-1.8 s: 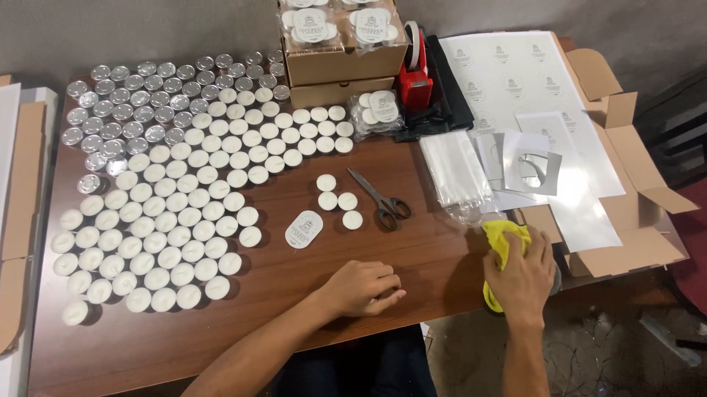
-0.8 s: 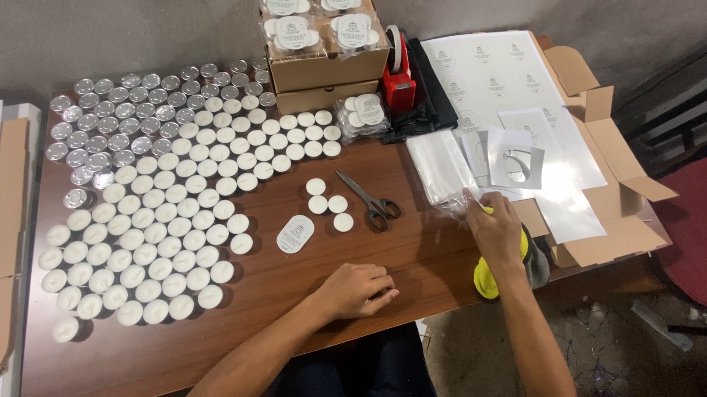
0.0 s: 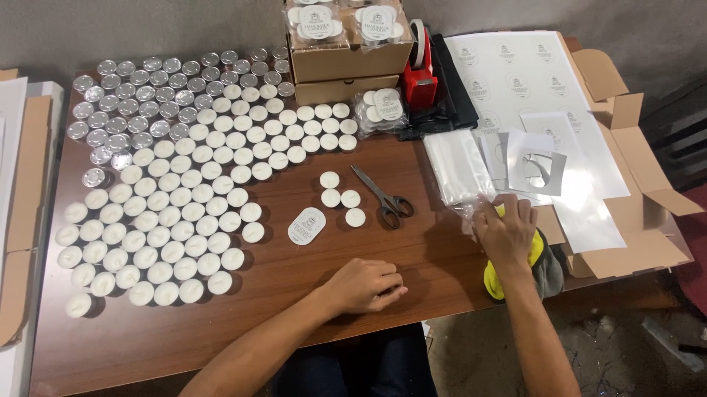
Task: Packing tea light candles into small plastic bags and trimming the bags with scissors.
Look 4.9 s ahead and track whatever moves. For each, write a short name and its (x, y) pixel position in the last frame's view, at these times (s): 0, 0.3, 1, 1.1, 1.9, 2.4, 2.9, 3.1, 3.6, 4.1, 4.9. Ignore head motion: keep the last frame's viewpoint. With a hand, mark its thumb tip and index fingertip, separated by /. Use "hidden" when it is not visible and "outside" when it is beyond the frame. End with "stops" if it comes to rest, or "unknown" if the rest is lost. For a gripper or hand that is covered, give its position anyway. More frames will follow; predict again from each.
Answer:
small clear plastic bag: hidden hidden hidden hidden hidden hidden hidden hidden hidden (461, 176) (524, 233)
right hand: (480, 202)/(486, 209) (482, 198)/(491, 204) (484, 202)/(486, 205) (484, 202)/(484, 202) (477, 203)/(483, 204) (479, 212)/(481, 213) (483, 216)/(490, 216) (474, 212)/(484, 207) (477, 208)/(482, 206) (471, 204)/(482, 203) (544, 238)/(550, 233)

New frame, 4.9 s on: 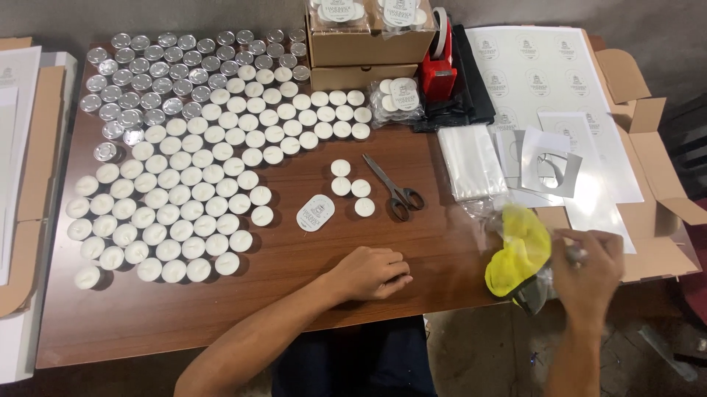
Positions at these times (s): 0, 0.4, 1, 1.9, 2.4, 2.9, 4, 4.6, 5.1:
small clear plastic bag: (536, 232) (466, 232) (358, 246) (335, 242) (336, 244) (338, 243) (311, 189) (307, 186) (308, 184)
white tea light candle: (363, 206) (363, 206) (363, 206) (363, 206) (371, 204) (391, 206) hidden (382, 184) (364, 193)
left hand: (408, 278)/(399, 277) (403, 269)/(405, 223) (370, 231)/(366, 224) (342, 232)/(345, 234) (345, 232)/(346, 235) (345, 228)/(351, 230) (318, 182)/(314, 154) (296, 173)/(302, 174) (302, 174)/(313, 169)
right hand: (556, 238)/(563, 232) (481, 240)/(486, 236) (390, 226)/(388, 205) (380, 205)/(380, 192) (371, 215)/(377, 197) (377, 211)/(372, 203) (353, 191)/(348, 193) (373, 194)/(385, 171) (358, 203)/(369, 183)

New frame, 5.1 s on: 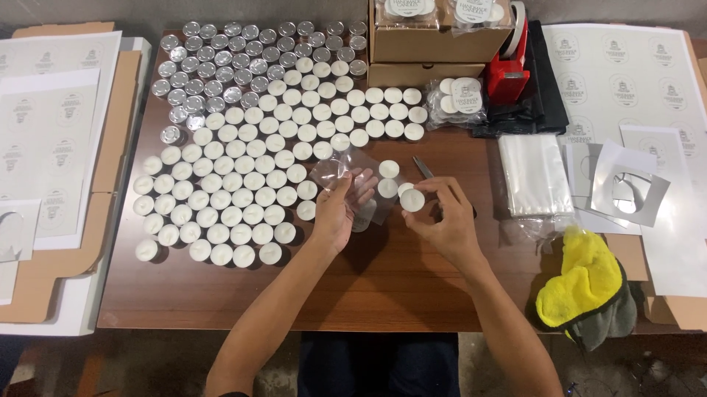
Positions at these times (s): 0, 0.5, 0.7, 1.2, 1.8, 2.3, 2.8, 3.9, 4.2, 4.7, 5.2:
white tea light candle: (412, 200) (414, 198) (412, 198) (409, 201) (415, 213) (420, 213) (413, 218) (405, 226) (408, 224) (400, 233) (403, 232)
left hand: (350, 173)/(361, 169) (349, 173)/(360, 174) (352, 173)/(361, 176) (354, 172)/(362, 180) (348, 174)/(350, 185) (351, 173)/(352, 187) (357, 170)/(361, 183) (359, 177)/(357, 179) (360, 175)/(361, 182) (352, 177)/(360, 178) (369, 196)/(369, 169)
right hand: (404, 210)/(418, 190) (407, 205)/(418, 186) (407, 205)/(417, 187) (403, 208)/(414, 192) (414, 221)/(400, 198) (416, 221)/(408, 197) (414, 225)/(404, 206) (404, 234)/(387, 207) (405, 235)/(389, 202) (401, 246)/(381, 212) (398, 245)/(387, 210)

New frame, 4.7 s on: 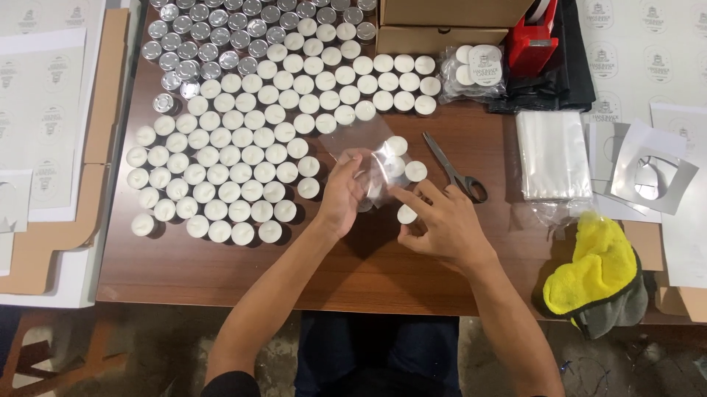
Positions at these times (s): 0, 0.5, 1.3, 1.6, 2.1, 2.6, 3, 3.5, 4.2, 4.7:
small clear plastic bag: (363, 159) (365, 165) (370, 165) (368, 163) (367, 163) (354, 155) (367, 170) (377, 172) (377, 175) (387, 184)
white tea light candle: (408, 214) (410, 214) (412, 214) (410, 214) (420, 206) (412, 212) stops
left hand: (357, 153)/(367, 154) (376, 174)/(377, 145) (359, 159)/(383, 145) (363, 159)/(379, 143) (363, 159)/(377, 145) (360, 153)/(379, 146) (374, 167)/(385, 138) (359, 157)/(364, 151) (371, 159)/(381, 149) (363, 170)/(381, 147)
right hand: (407, 228)/(388, 191) (404, 226)/(394, 190) (409, 224)/(396, 189) (408, 225)/(393, 188) (417, 220)/(408, 192) (404, 222)/(414, 203) (409, 190)/(411, 192) (435, 178)/(436, 176) (417, 189)/(403, 186) (409, 192)/(405, 175)

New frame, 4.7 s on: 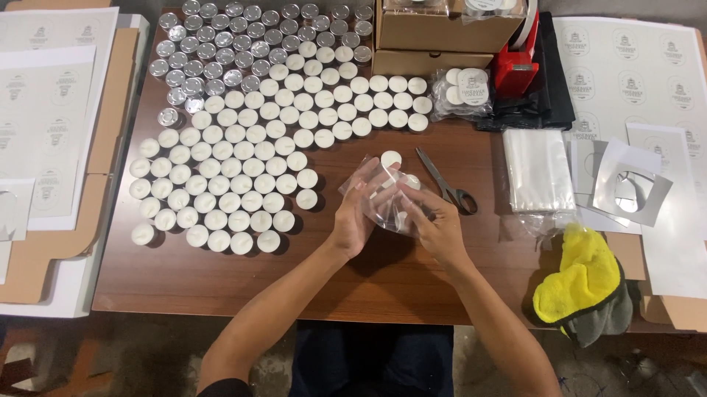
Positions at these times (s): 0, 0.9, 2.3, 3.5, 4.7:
small clear plastic bag: (381, 195) (362, 198) (352, 180) (365, 187) (363, 185)
white tea light candle: (405, 222) hidden (405, 220) (406, 196) (364, 166)
left hand: (358, 181)/(376, 161) (325, 172)/(364, 154) (315, 151)/(350, 150) (358, 178)/(377, 159) (346, 170)/(372, 159)
right hand: (403, 203)/(399, 187) (390, 211)/(379, 191) (396, 227)/(408, 197) (392, 207)/(419, 183) (451, 192)/(449, 176)

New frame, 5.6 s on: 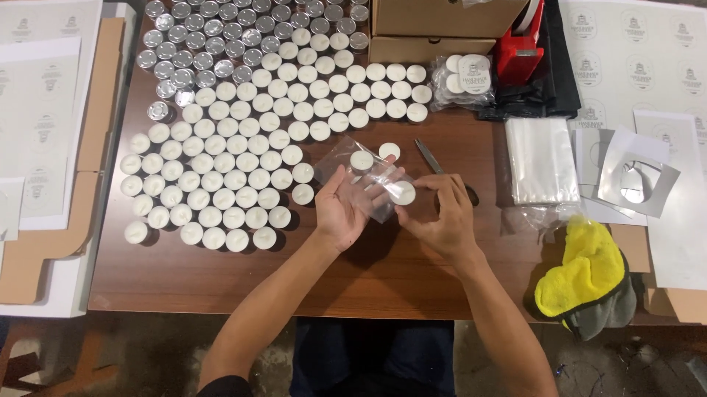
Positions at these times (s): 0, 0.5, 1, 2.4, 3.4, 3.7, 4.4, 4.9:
small clear plastic bag: (362, 179) (364, 181) (366, 183) (355, 170) (364, 178) (366, 178) (350, 170) (348, 170)
white tea light candle: (362, 161) (363, 165) (362, 161) (342, 146) (356, 157) (360, 157) (336, 144) (334, 144)
white tea light candle: (403, 193) (391, 182) (380, 173) (361, 156) (374, 167) (378, 169) (355, 156) (353, 155)
white tea light candle: hidden hidden hidden (411, 186) (360, 183) (358, 178) (333, 163) (332, 163)
white tea light candle: (389, 152) (389, 152) (389, 152) (389, 152) (389, 152) (389, 152) (389, 152) (412, 164)
left hand: (343, 161)/(372, 151) (344, 167)/(369, 156) (351, 169)/(373, 157) (333, 156)/(348, 148) (351, 164)/(369, 160) (351, 164)/(378, 154) (320, 154)/(352, 141) (306, 151)/(349, 140)
right hand: (393, 205)/(417, 189) (391, 199)/(405, 199) (403, 207)/(390, 190) (407, 194)/(422, 176) (386, 208)/(369, 196) (387, 210)/(367, 191) (404, 177)/(405, 154) (409, 176)/(422, 158)

